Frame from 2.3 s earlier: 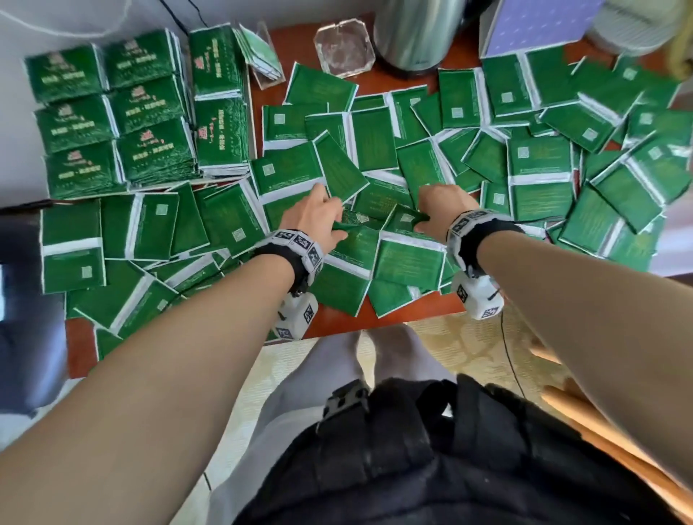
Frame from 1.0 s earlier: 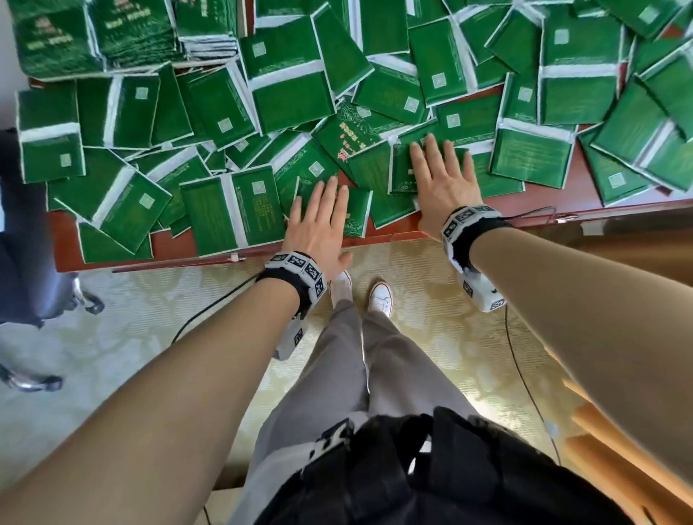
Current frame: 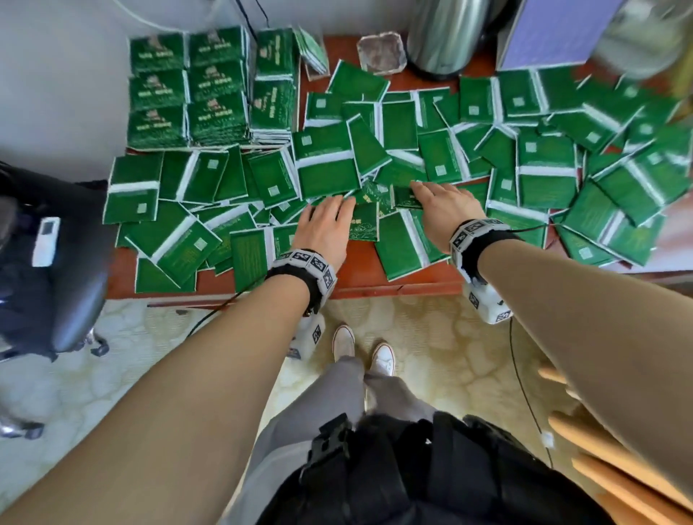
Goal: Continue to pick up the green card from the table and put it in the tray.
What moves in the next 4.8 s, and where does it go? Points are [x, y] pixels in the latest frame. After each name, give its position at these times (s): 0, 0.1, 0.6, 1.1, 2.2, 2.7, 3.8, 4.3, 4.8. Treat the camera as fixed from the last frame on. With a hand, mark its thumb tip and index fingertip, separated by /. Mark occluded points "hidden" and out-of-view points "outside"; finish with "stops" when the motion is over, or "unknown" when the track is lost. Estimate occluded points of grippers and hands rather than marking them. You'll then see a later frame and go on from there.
green card: [349, 220] [339, 180] [271, 101] [274, 113] [280, 118] [272, 93] [274, 111] stops
green card: [414, 197] [402, 155] [343, 59] [278, 54] [276, 68] [277, 62] stops
green card: [409, 241] [409, 241] [409, 241] [409, 241] [409, 241] [409, 241] [410, 245] [424, 246] [428, 244]
left hand: [327, 233]/[347, 193] [314, 198]/[327, 151] [278, 127]/[243, 87] [289, 109]/[243, 100] [299, 106]/[250, 105] [318, 91]/[295, 67] [364, 216]/[382, 195] [365, 221]/[378, 201] [342, 214]/[358, 221]
right hand: [435, 206]/[415, 175] [427, 163]/[405, 132] [374, 54]/[341, 32] [319, 46]/[274, 34] [293, 67]/[257, 56] [333, 44]/[320, 41] [421, 241]/[454, 221] [441, 236]/[448, 225] [453, 223]/[448, 223]

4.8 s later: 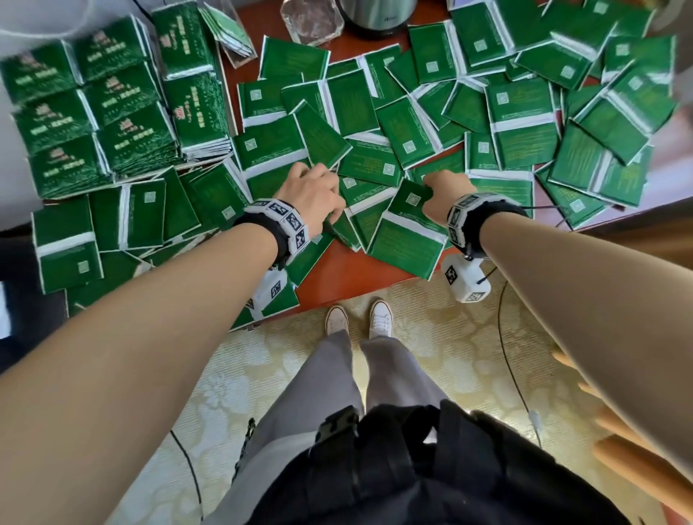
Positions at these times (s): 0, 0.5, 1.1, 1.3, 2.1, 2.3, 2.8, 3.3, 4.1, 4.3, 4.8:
green card: [361, 208] [322, 234] [295, 250] [276, 266] [280, 289] [284, 303] [277, 301] outside outside outside outside
green card: [412, 229] [385, 236] [360, 244] [350, 247] [332, 255] [339, 275] [342, 283] [82, 145] outside [10, 24] [64, 37]
left hand: [310, 220]/[330, 223] [289, 232]/[303, 232] [268, 259]/[250, 230] [241, 261]/[231, 221] [313, 309]/[298, 262] [283, 313]/[308, 271] [256, 312]/[288, 266] outside outside outside [32, 97]/[33, 32]
right hand: [435, 201]/[428, 200] [397, 209]/[384, 195] [368, 214]/[358, 213] [353, 216]/[343, 217] [355, 282]/[327, 237] [362, 302]/[337, 257] [379, 287]/[340, 248] [183, 148]/[81, 80] [81, 73]/[25, 34] [110, 55]/[58, 17] [121, 56]/[77, 21]

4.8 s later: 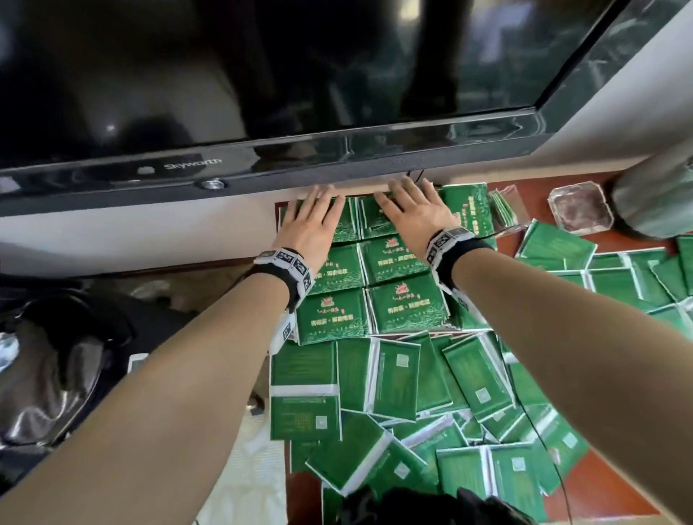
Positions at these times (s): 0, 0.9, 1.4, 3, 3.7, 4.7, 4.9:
green card: [388, 214] [395, 211] [405, 217] stops
left hand: [311, 242]/[339, 192] [347, 265]/[360, 228] [461, 389]/[447, 393] outside outside outside outside
right hand: [411, 223]/[380, 187] [419, 243]/[409, 215] [553, 423]/[555, 426] outside outside outside outside

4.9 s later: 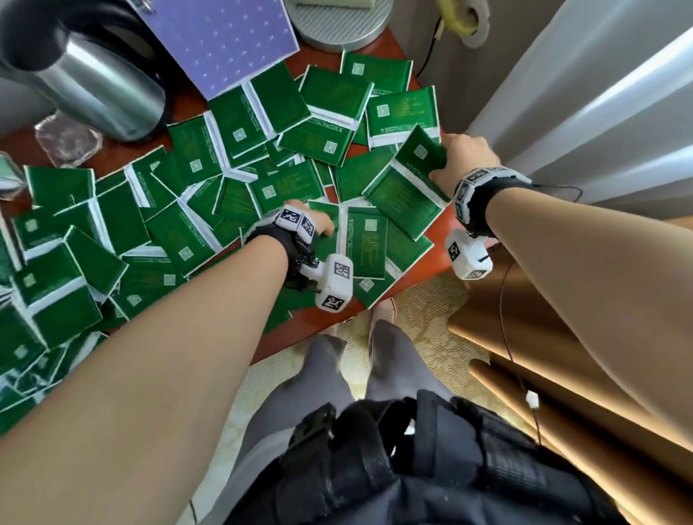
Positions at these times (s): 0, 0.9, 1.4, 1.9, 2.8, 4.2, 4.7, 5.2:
green card: [346, 240] [327, 226] [311, 232] outside outside outside stops
green card: [413, 182] [415, 200] [386, 196] [44, 190] outside outside outside outside
left hand: [329, 228]/[307, 219] [343, 269]/[319, 212] [293, 251]/[300, 202] outside outside outside outside outside
right hand: [438, 173]/[440, 159] [403, 226]/[406, 182] [407, 216]/[383, 176] [132, 209]/[22, 160] outside outside outside [1, 374]/[18, 378]

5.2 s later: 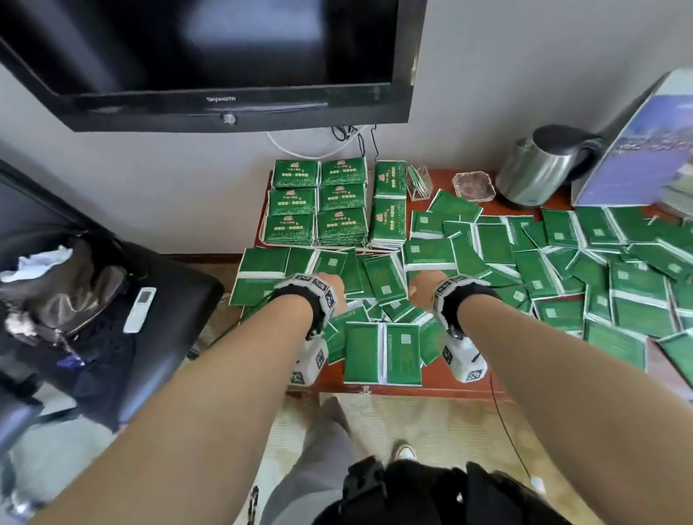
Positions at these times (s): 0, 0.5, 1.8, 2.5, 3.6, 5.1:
green card: [641, 299] [641, 299] [641, 299] [641, 299] [641, 305] [512, 266]
green card: outside outside outside outside outside [592, 264]
left hand: [341, 301]/[329, 305] [363, 323]/[355, 332] [480, 339]/[469, 345] [609, 301]/[599, 291] [624, 302]/[632, 284] [508, 287]/[533, 248]
right hand: [415, 292]/[423, 301] [437, 325]/[439, 328] [584, 364]/[581, 371] outside outside [632, 282]/[589, 254]

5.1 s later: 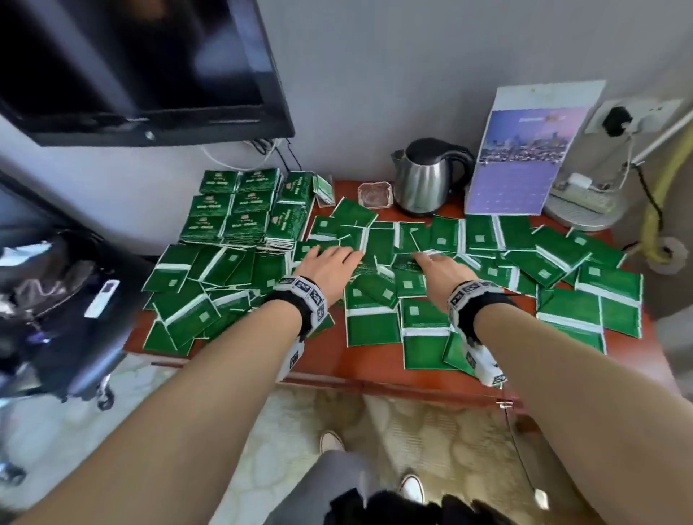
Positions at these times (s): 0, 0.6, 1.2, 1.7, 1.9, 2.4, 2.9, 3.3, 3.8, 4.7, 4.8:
green card: [334, 260] [222, 221] [200, 224] [207, 227] [204, 225] [205, 226] [205, 226] hidden hidden hidden hidden
green card: [412, 262] [275, 220] [243, 223] [248, 227] [246, 225] [249, 224] [249, 224] [249, 224] hidden hidden hidden
green card: [428, 331] [428, 331] [428, 331] [428, 331] [428, 331] [428, 331] [428, 331] [428, 331] [428, 331] [496, 337] [499, 338]
green card: [570, 320] [570, 320] [570, 320] [570, 320] [570, 320] [570, 320] [570, 320] [570, 320] [570, 320] [574, 329] [574, 337]
left hand: [327, 277]/[357, 245] [206, 231]/[232, 207] [188, 231]/[214, 209] [207, 241]/[220, 214] [209, 241]/[218, 213] [248, 246]/[255, 247] [343, 274]/[348, 282] [438, 312]/[435, 314] [489, 340]/[496, 311] [481, 331]/[488, 314] [483, 328]/[491, 318]
right hand: [440, 278]/[413, 253] [292, 228]/[277, 214] [261, 222]/[242, 205] [245, 235]/[239, 209] [239, 235]/[240, 208] [294, 247]/[294, 253] [417, 314]/[418, 322] [552, 369]/[547, 368] [583, 341]/[573, 338] [581, 315]/[575, 302] [584, 331]/[576, 313]

